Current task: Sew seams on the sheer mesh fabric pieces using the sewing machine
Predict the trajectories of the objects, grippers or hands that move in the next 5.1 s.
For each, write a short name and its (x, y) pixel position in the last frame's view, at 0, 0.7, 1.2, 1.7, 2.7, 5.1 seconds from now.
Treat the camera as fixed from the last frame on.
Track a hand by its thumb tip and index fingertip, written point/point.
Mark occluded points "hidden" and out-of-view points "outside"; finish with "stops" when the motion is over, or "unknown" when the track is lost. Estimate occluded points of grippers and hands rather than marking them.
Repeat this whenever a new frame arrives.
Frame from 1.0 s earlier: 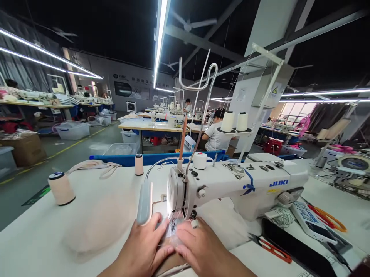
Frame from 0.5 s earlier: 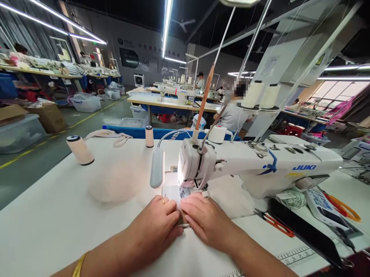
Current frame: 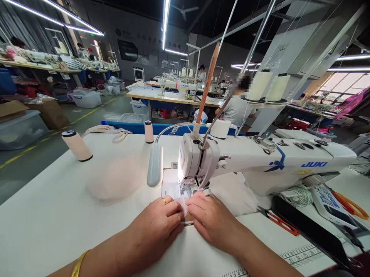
sheer pale mesh fabric piece: (183, 209) (183, 205) (181, 194) (173, 197) (77, 237) (235, 193)
left hand: (181, 220)/(182, 227) (178, 213)/(180, 223) (176, 200)/(179, 208) unknown
right hand: (197, 215)/(192, 219) (194, 206)/(184, 209) (191, 200)/(183, 194) (190, 210)/(177, 206) (111, 196)/(134, 196) (247, 212)/(235, 205)

